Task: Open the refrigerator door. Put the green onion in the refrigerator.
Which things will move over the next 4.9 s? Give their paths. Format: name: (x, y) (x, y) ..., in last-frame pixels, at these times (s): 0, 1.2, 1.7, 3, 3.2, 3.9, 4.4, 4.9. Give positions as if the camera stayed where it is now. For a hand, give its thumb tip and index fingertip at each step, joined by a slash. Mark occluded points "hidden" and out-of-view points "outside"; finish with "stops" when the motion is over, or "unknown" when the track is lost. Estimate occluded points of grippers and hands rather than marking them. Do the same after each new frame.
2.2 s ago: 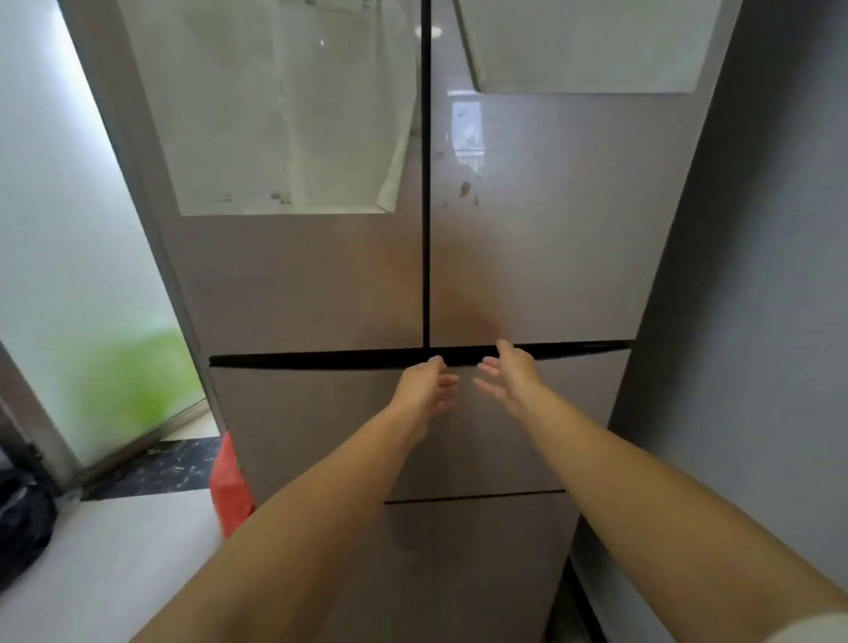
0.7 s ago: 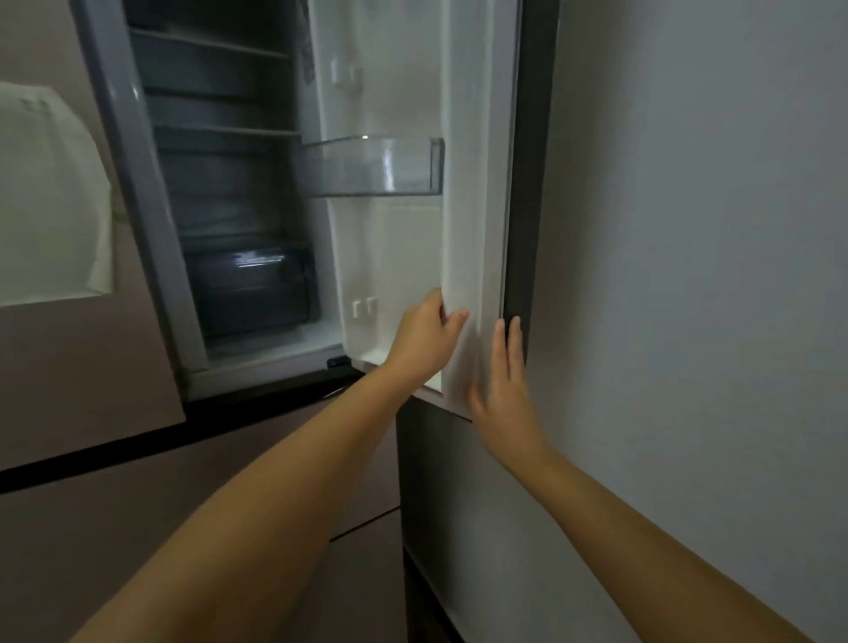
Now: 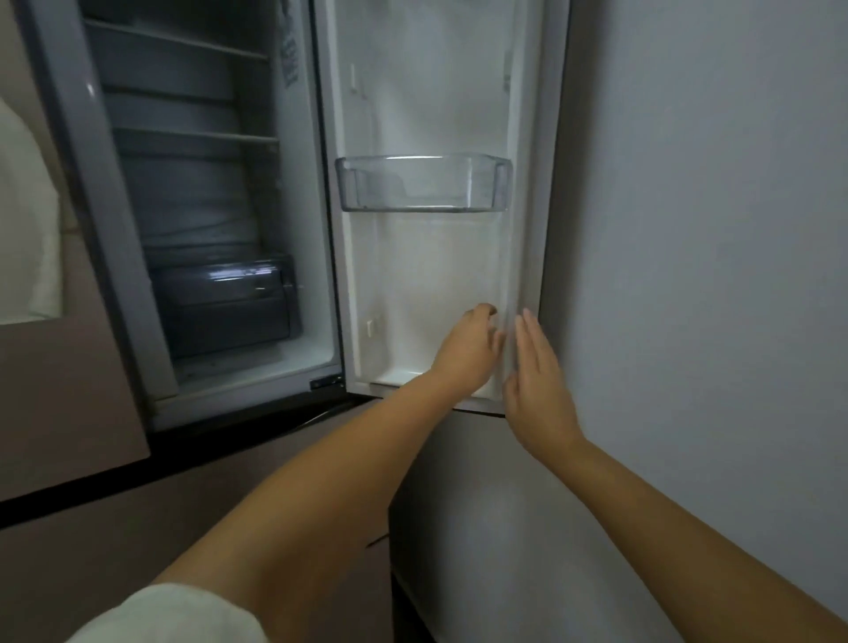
right upper refrigerator door: (437, 199) (338, 261) (338, 261) (338, 261) (338, 261) hidden hidden hidden
left upper refrigerator door: (53, 285) outside outside outside hidden hidden hidden hidden
left hand: (500, 332)/(494, 316) (126, 355)/(112, 360) (120, 354)/(99, 361) outside outside unknown
right hand: (519, 372)/(518, 318) (89, 404)/(99, 379) (102, 404)/(127, 414) (16, 600)/(87, 546) outside outside unknown

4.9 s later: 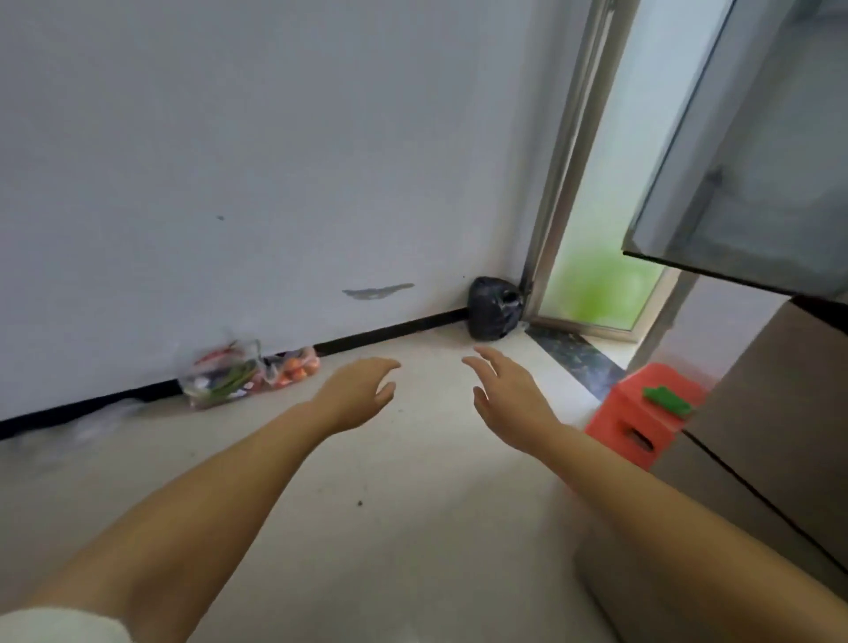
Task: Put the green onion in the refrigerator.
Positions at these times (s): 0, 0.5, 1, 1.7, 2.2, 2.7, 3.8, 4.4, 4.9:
clear plastic grocery bag with cans: (221, 373) (221, 373) (221, 373) (221, 373) (222, 369) (232, 389) (228, 392) hidden hidden
left hand: (393, 383)/(399, 361) (65, 443)/(79, 424) (119, 357)/(128, 351) (145, 301)/(152, 304) (198, 376)/(198, 365) (196, 399)/(208, 399) (198, 397)/(202, 394) unknown
right hand: (480, 391)/(469, 360) (209, 413)/(207, 391) (203, 340)/(204, 329) (205, 293)/(205, 292) (214, 349)/(209, 348) (232, 388)/(225, 394) (205, 398)/(207, 400) unknown

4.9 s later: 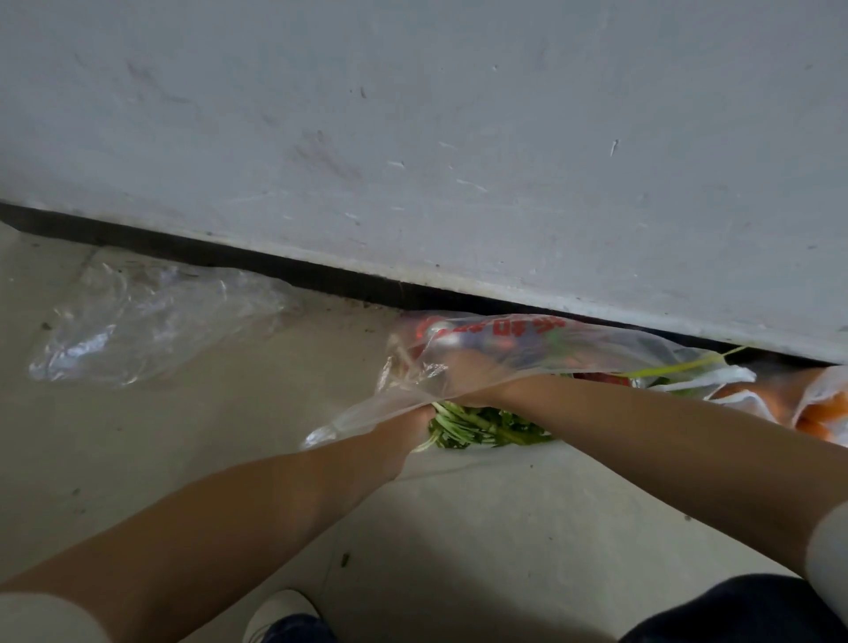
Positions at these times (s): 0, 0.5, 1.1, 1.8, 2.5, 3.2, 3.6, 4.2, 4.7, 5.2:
clear plastic grocery bag with cans: hidden (510, 373) (539, 374) (539, 374) hidden hidden hidden hidden hidden hidden
bunch of long green onions: hidden (549, 386) (587, 335) hidden hidden hidden hidden hidden hidden hidden
bunch of leafy cilantro: hidden (487, 403) (475, 355) hidden hidden hidden hidden hidden hidden hidden

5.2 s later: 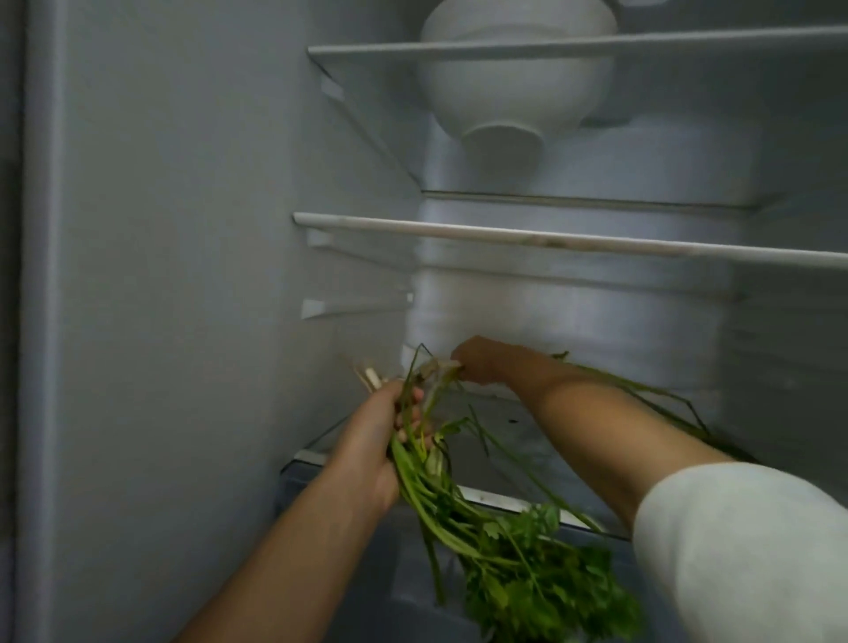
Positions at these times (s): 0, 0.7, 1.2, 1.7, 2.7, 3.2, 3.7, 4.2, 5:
bunch of long green onions: (583, 371) (630, 433) stops
bunch of leafy cilantro: (497, 544) (485, 527) (572, 413) (545, 399) (585, 438) (585, 438) (585, 438) (585, 438) (567, 414)
left hand: (409, 385)/(415, 399) (416, 376)/(439, 379) (436, 281)/(452, 294) (442, 378)/(456, 381) (526, 380)/(544, 370) outside unknown
right hand: (450, 373)/(467, 373) (421, 352)/(405, 365) (520, 393)/(494, 377) (535, 395)/(520, 371) (633, 407)/(622, 379) outside unknown

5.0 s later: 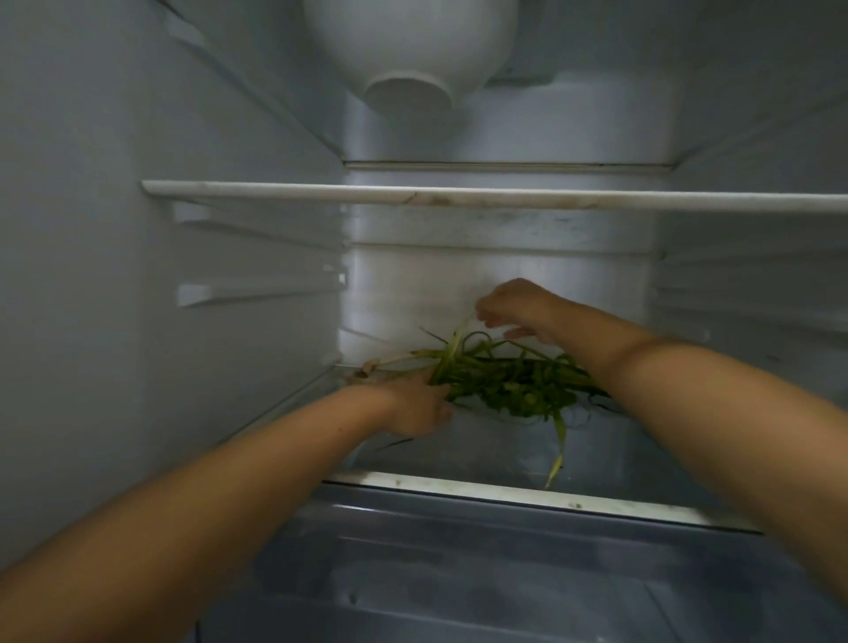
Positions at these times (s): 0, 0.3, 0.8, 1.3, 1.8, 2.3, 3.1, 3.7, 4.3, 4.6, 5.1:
bunch of leafy cilantro: (504, 384) (505, 385) (500, 382) (503, 386) (512, 387) (508, 388) (463, 384) (476, 390) (495, 388) (471, 380) (458, 404)
thin green onion stalk: (457, 345) (508, 318) (534, 306) (608, 315) (689, 324) (657, 329) (635, 311) (694, 321) (689, 262) (750, 263) (459, 359)
left hand: (452, 405)/(458, 379) (449, 408)/(448, 386) (445, 410)/(443, 394) (434, 406)/(438, 397) (408, 386)/(425, 382) (434, 390)/(447, 378) (380, 346)/(383, 348) (411, 289)/(422, 302) (451, 402)/(460, 385) (409, 363)/(419, 376) (314, 365)/(315, 352)
right hand: (473, 306)/(476, 320) (555, 277)/(539, 278) (474, 277)/(463, 277) (569, 278)/(568, 282) (704, 281)/(684, 274) (691, 294)/(690, 287) (699, 267)/(694, 263) (635, 279)/(611, 275) (609, 293)/(573, 290) (651, 277)/(651, 272) (369, 370)/(373, 371)

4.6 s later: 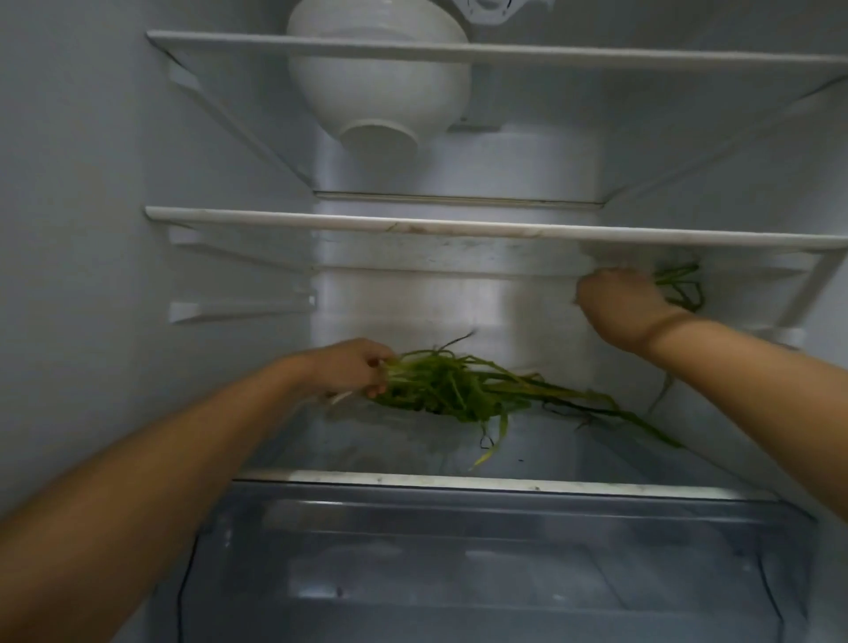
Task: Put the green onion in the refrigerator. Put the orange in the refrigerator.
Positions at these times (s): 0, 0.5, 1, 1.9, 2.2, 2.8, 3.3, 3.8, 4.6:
bunch of leafy cilantro: (440, 388) (430, 411) (430, 411) (430, 411) (430, 411) hidden hidden hidden hidden
thin green onion stalk: (662, 284) (427, 372) hidden hidden hidden hidden hidden hidden hidden
left hand: (381, 377)/(392, 388) (289, 382)/(288, 371) (302, 356)/(314, 352) unknown
right hand: (589, 296)/(589, 292) (344, 384)/(346, 386) (420, 324)/(413, 323) unknown

